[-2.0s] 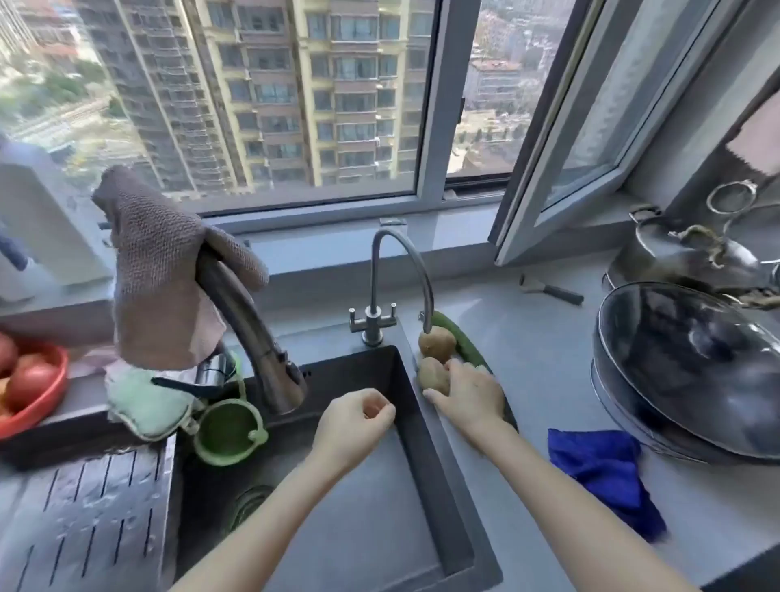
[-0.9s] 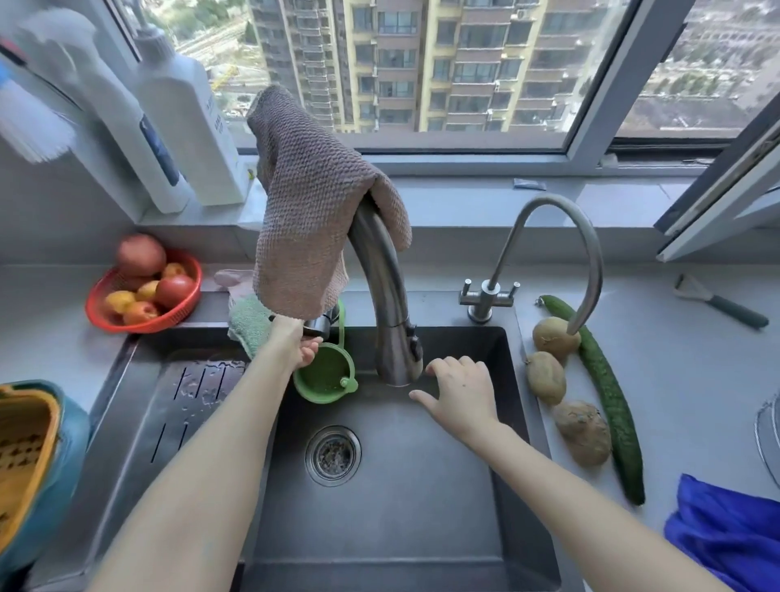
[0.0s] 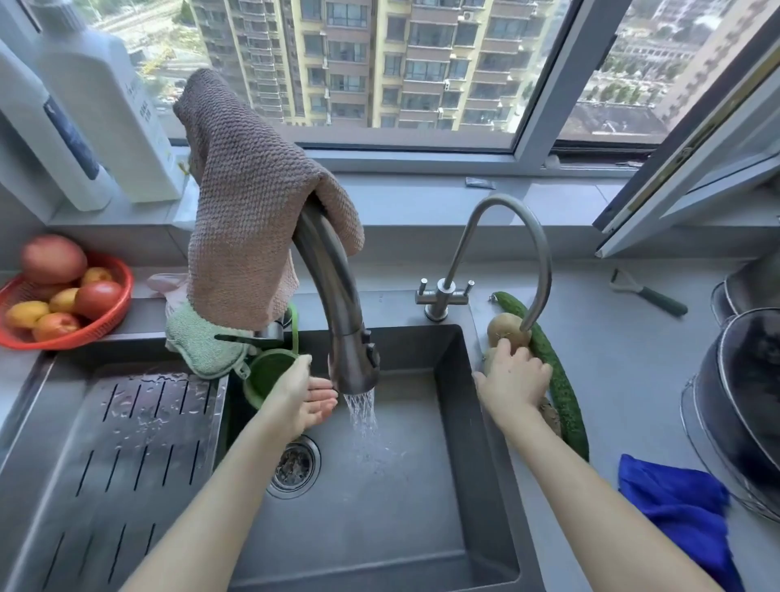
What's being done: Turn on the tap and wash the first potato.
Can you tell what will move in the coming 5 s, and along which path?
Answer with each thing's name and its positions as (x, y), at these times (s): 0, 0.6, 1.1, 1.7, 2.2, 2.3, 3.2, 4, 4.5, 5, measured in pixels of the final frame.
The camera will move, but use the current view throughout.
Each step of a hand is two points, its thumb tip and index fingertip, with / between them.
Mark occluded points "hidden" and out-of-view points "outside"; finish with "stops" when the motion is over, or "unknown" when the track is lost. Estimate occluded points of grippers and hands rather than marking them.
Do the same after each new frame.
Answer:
small smooth yellow potato: (492, 363) (380, 420) (359, 443) (371, 449) (349, 432) (345, 429) (359, 408) (351, 425) (356, 421) (353, 417)
left hand: (314, 357)/(333, 387) (376, 387)/(379, 397) (360, 392)/(359, 405) (365, 396)/(369, 413) (356, 390)/(362, 412) (360, 406)/(361, 415) (350, 396)/(343, 406) (340, 420)/(342, 425) (350, 414)/(363, 416) (370, 400)/(365, 415)
right hand: (478, 367)/(506, 352) (364, 395)/(359, 413) (350, 408)/(341, 424) (379, 417)/(370, 431) (360, 400)/(354, 423) (348, 398)/(356, 408) (336, 404)/(357, 407) (346, 407)/(353, 416) (379, 390)/(379, 413) (374, 423)/(364, 431)

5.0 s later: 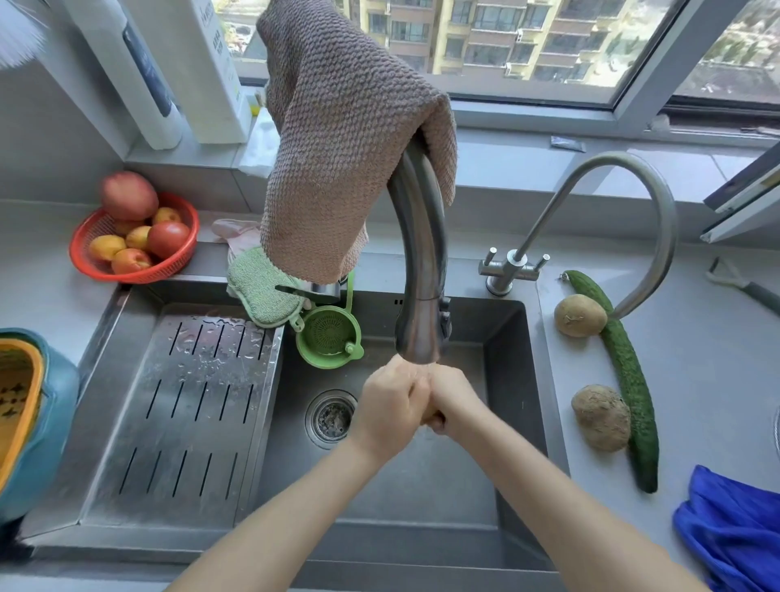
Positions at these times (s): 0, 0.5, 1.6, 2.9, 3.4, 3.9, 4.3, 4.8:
small smooth yellow potato: (407, 386) (404, 382) (427, 391) (424, 386) stops
left hand: (426, 370)/(417, 384) (404, 376)/(403, 377) (437, 386)/(423, 383) (419, 367)/(432, 376) (430, 366)/(421, 374) (400, 358)/(407, 368) (420, 382)/(419, 375) (406, 360)/(413, 371)
right hand: (426, 394)/(416, 401) (398, 371)/(403, 382) (421, 410)/(429, 407) (442, 354)/(426, 363) (436, 361)/(425, 382) (405, 398)/(415, 371) (429, 381)/(413, 370) (413, 386)/(418, 366)

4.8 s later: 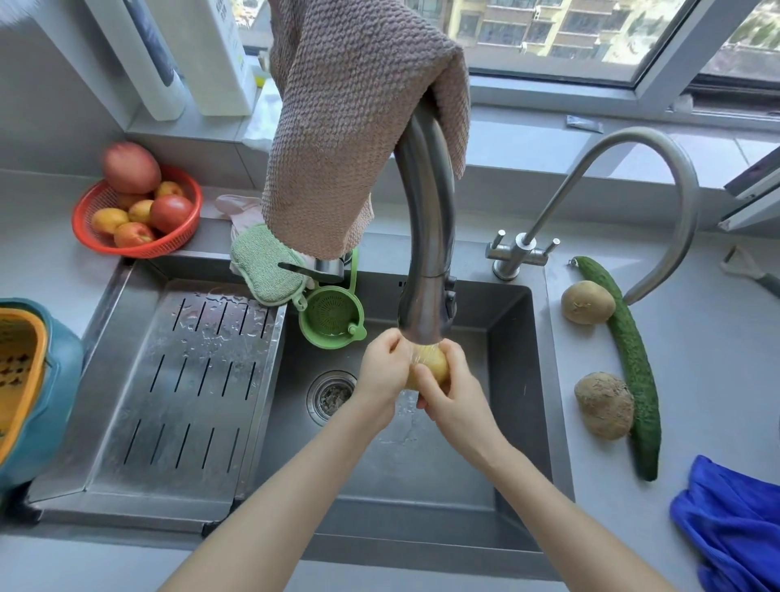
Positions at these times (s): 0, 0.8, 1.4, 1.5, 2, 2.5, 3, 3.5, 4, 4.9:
small smooth yellow potato: (427, 366) (425, 365) (428, 363) (430, 366) (427, 368) (420, 372) (412, 359) (403, 360) (415, 357) (415, 355)
left hand: (408, 342)/(415, 353) (401, 328)/(405, 356) (446, 348)/(440, 336) (441, 343)/(434, 335) (422, 334)/(429, 341) (416, 343)/(434, 345) (401, 319)/(399, 336) (405, 346)/(412, 350) (314, 256)/(328, 292) (314, 265)/(307, 269)
right hand: (415, 367)/(420, 347) (411, 335)/(420, 362) (435, 370)/(425, 367) (435, 370)/(421, 370) (447, 349)/(430, 357) (444, 352)/(437, 374) (403, 337)/(400, 354) (402, 348)/(400, 357) (414, 350)/(419, 346) (423, 340)/(420, 347)

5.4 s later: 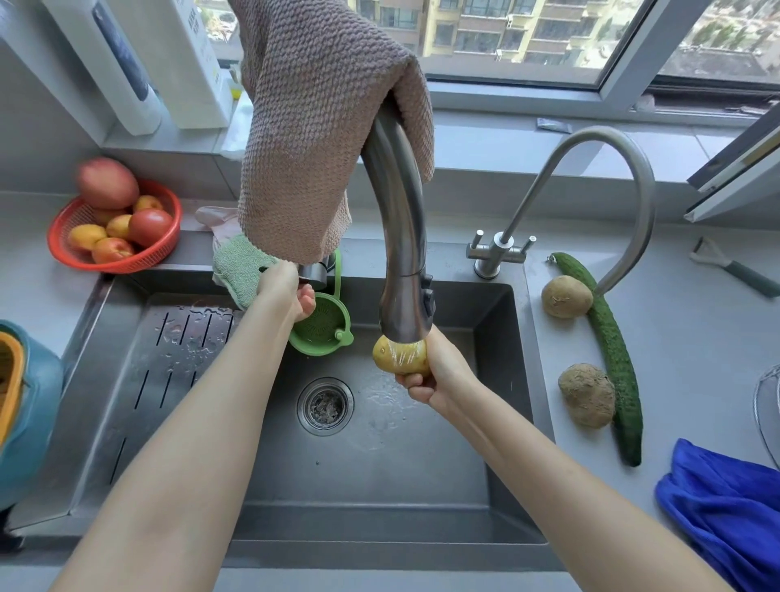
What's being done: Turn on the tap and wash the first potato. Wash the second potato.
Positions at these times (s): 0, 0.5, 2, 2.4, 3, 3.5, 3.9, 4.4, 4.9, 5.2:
small smooth yellow potato: (401, 355) (406, 372) (407, 363) (403, 365) (427, 387) (453, 422) (452, 427) (451, 440) stops
large rough brown potato: (587, 395) (587, 395) (587, 395) (587, 395) (587, 395) (587, 395) (587, 395) (535, 387) (479, 377) (418, 380)
left hand: (295, 270)/(303, 274) (397, 353)/(395, 379) (415, 333)/(408, 337) (394, 340)/(400, 349) (407, 363)/(423, 369) (389, 382)/(402, 382) (396, 377)/(411, 375) (392, 376)/(409, 375) (407, 368)/(418, 369) (417, 360)/(420, 368)
right hand: (409, 337)/(405, 346) (420, 352)/(411, 375) (419, 339)/(407, 370) (415, 364)/(398, 384) (405, 391)/(433, 388) (447, 427)/(459, 429) (466, 424)/(467, 416) (570, 389)/(582, 366) (464, 371)/(484, 344) (419, 347)/(412, 373)

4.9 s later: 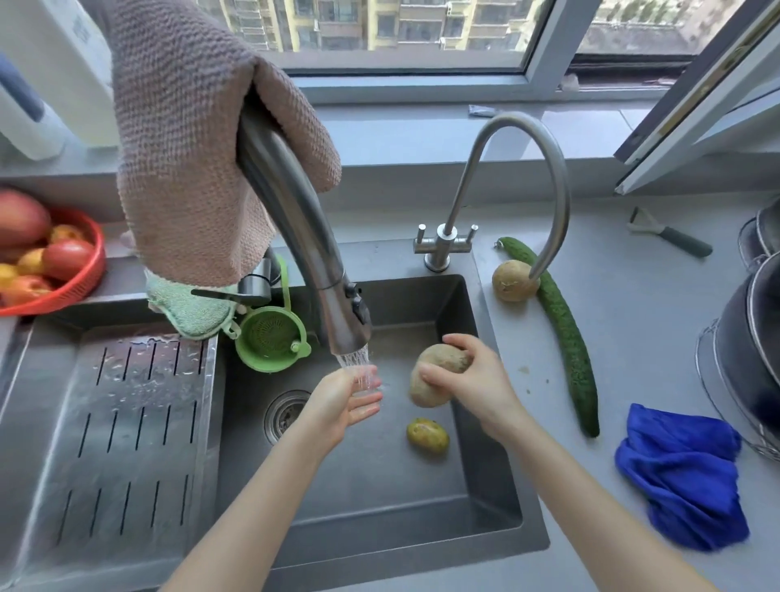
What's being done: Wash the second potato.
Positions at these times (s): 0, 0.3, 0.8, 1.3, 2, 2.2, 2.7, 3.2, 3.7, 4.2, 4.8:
large rough brown potato: (436, 373) (375, 385) (357, 391) (354, 382) (358, 383) (363, 375) (336, 370) (333, 373) (330, 393) (340, 385) (335, 393)
left hand: (366, 373)/(378, 373) (372, 365)/(377, 372) (333, 365)/(351, 369) (340, 354)/(363, 373) (355, 371)/(368, 359) (351, 354)/(361, 354) (332, 336)/(354, 369) (311, 353)/(345, 364) (309, 363)/(331, 370) (302, 351)/(326, 369) (318, 356)/(330, 378)
right hand: (420, 369)/(439, 339) (373, 351)/(369, 378) (334, 365)/(339, 388) (367, 353)/(367, 361) (348, 350)/(346, 377) (345, 338)/(355, 369) (327, 383)/(326, 347) (321, 343)/(328, 346) (324, 394)/(317, 364) (340, 386)/(327, 363) (324, 382)/(317, 381)

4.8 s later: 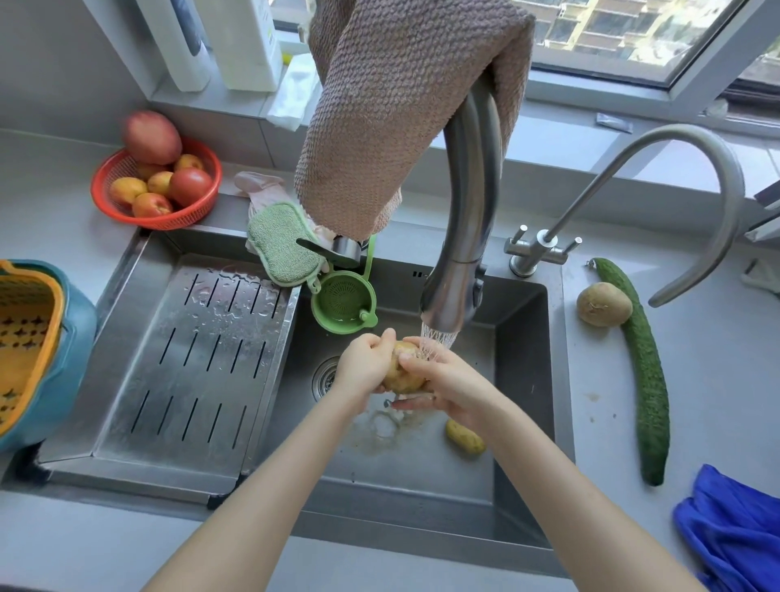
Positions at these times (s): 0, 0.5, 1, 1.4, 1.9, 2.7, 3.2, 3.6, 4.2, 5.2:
large rough brown potato: (403, 367) (410, 348) (389, 357) (385, 351) (384, 362) hidden hidden (367, 375) (359, 354) (358, 361)
thick curved steel faucet spout: (473, 205) (473, 205) (473, 205) (473, 205) (458, 215) (406, 214) stops
left hand: (391, 329)/(396, 352) (425, 342)/(408, 324) (388, 326)/(407, 345) (391, 326)/(397, 350) (389, 334)/(385, 350) (348, 345)/(350, 373) (342, 360)/(350, 365) (344, 339)/(348, 363) (362, 338)/(353, 359) (360, 340)/(363, 372)
right hand: (398, 355)/(391, 352) (403, 330)/(400, 362) (395, 320)/(396, 347) (417, 338)/(410, 346) (442, 294)/(423, 308) (362, 359)/(362, 367) (336, 354)/(339, 360) (347, 359)/(356, 371) (364, 357)/(369, 367) (366, 353)/(370, 360)

